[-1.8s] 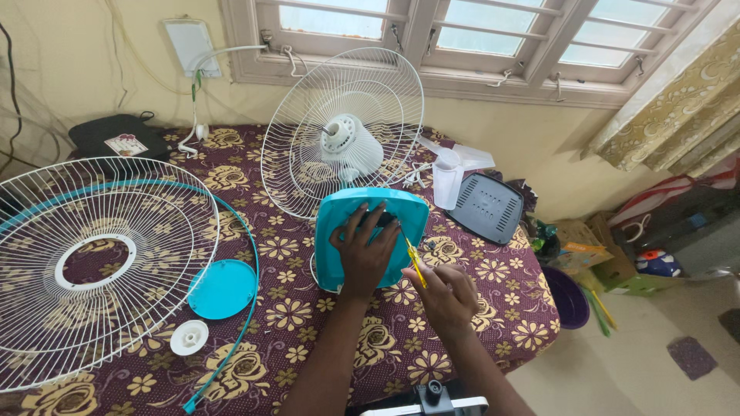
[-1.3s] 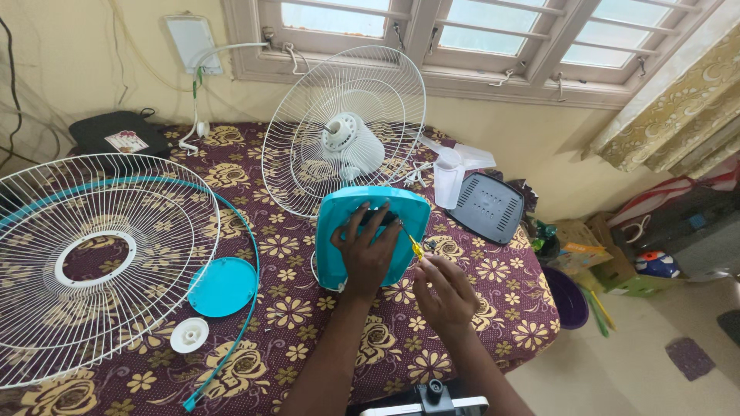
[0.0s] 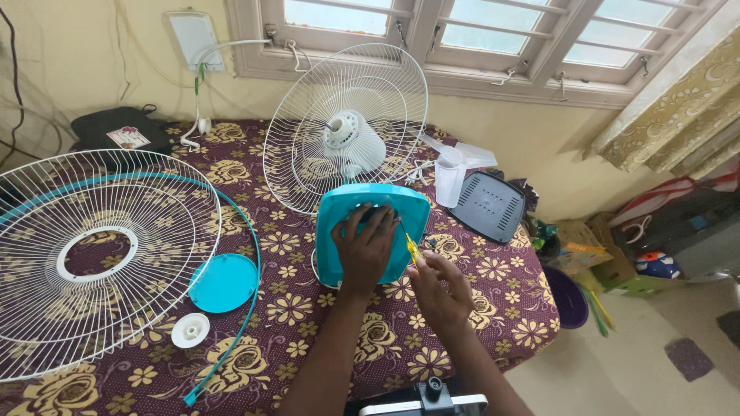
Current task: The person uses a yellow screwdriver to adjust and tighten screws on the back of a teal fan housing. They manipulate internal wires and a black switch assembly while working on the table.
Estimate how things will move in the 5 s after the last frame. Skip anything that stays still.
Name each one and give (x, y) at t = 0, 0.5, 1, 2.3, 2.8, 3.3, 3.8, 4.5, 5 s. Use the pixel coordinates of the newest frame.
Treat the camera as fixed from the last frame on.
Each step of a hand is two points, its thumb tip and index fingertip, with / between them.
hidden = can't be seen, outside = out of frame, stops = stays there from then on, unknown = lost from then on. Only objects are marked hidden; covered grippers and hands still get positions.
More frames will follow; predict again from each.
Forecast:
right hand: (411, 268)/(417, 258) (409, 273)/(411, 259) (399, 277)/(409, 267) (413, 270)/(417, 262) (405, 276)/(418, 266) (405, 273)/(413, 264) (418, 273)/(417, 257) (411, 273)/(418, 260) (400, 281)/(422, 287)

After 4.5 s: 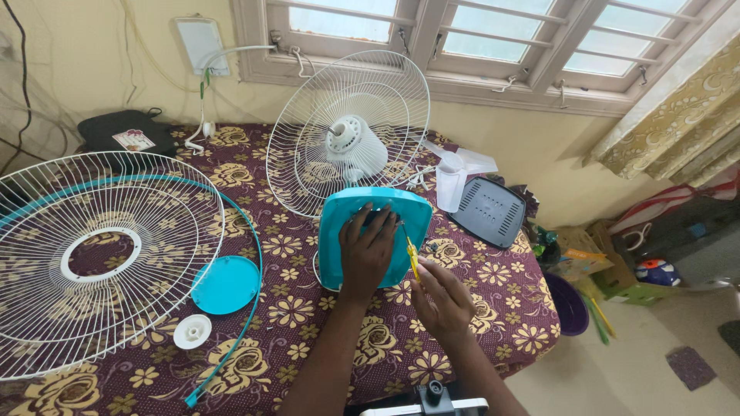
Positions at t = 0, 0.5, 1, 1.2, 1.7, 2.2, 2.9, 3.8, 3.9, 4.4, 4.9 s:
right hand: (414, 277)/(421, 265) (402, 286)/(424, 292) (408, 276)/(431, 290) (411, 274)/(430, 278) (416, 280)/(420, 265) (397, 288)/(416, 276) (415, 277)/(417, 264) (408, 281)/(430, 286) (408, 279)/(430, 290) (407, 277)/(418, 270) (429, 279)/(435, 266)

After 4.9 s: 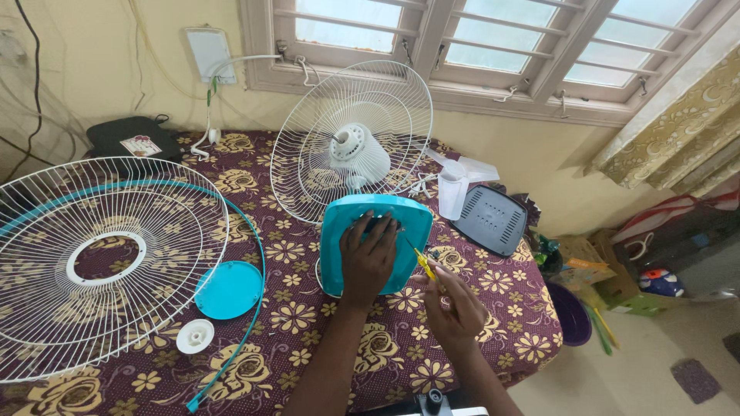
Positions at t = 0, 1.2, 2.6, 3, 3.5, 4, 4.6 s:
right hand: (430, 283)/(436, 270) (421, 279)/(425, 268) (409, 278)/(421, 268) (420, 275)/(427, 263) (406, 282)/(426, 285) (416, 272)/(432, 270) (411, 280)/(421, 270)

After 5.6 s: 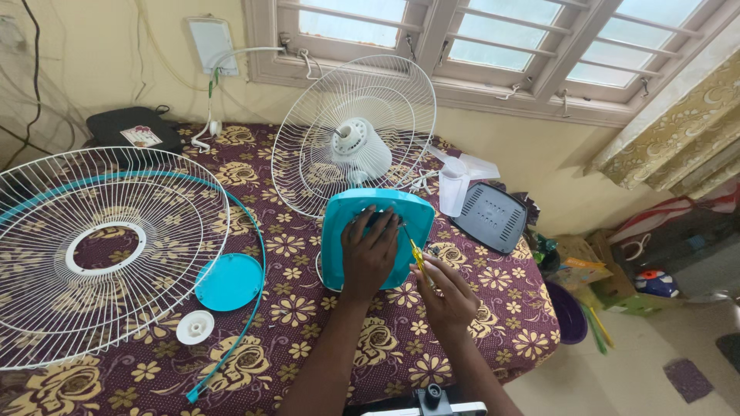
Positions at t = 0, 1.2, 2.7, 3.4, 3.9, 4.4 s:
right hand: (414, 272)/(425, 262) (416, 272)/(420, 252) (411, 272)/(429, 273) (415, 278)/(428, 265) (403, 284)/(417, 282) (400, 279)/(417, 281)

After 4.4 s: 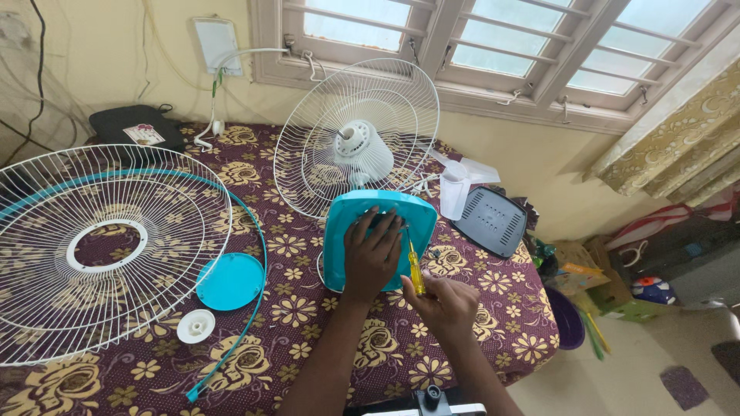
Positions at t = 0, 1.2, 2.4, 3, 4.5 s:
right hand: (402, 280)/(419, 282) (424, 268)/(414, 296) (426, 277)/(433, 265) (419, 278)/(426, 264) (416, 271)/(427, 265)

